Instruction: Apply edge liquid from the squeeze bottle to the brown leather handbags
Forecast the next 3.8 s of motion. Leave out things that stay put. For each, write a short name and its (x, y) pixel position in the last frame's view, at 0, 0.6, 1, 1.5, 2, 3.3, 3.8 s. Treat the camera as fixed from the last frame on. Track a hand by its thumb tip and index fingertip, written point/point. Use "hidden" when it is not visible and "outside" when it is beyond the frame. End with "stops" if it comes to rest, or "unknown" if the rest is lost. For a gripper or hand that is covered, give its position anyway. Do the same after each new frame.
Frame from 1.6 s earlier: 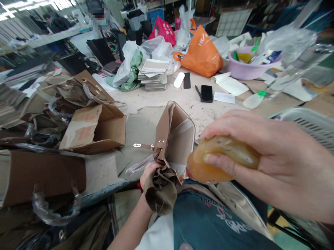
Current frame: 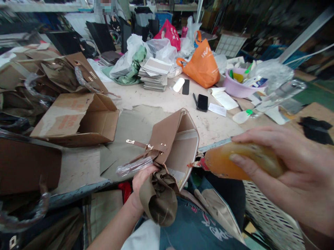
brown leather handbag with olive lining: (170, 154) (170, 155) (172, 156) (174, 156) (173, 156) (154, 146) (151, 147)
squeeze bottle of amber liquid with red nozzle: (240, 161) (237, 170) (247, 148) (249, 150) (254, 158) (229, 150) (200, 152)
left hand: (155, 175)/(159, 172) (155, 175)/(159, 171) (155, 176)/(159, 170) (156, 176)/(161, 171) (156, 175)/(160, 169) (137, 158)/(145, 152) (141, 168)/(147, 161)
right hand: (237, 157)/(238, 143) (237, 165)/(238, 152) (246, 146)/(257, 134) (250, 150)/(256, 138) (254, 156)/(261, 145) (235, 147)/(241, 140) (204, 149)/(207, 145)

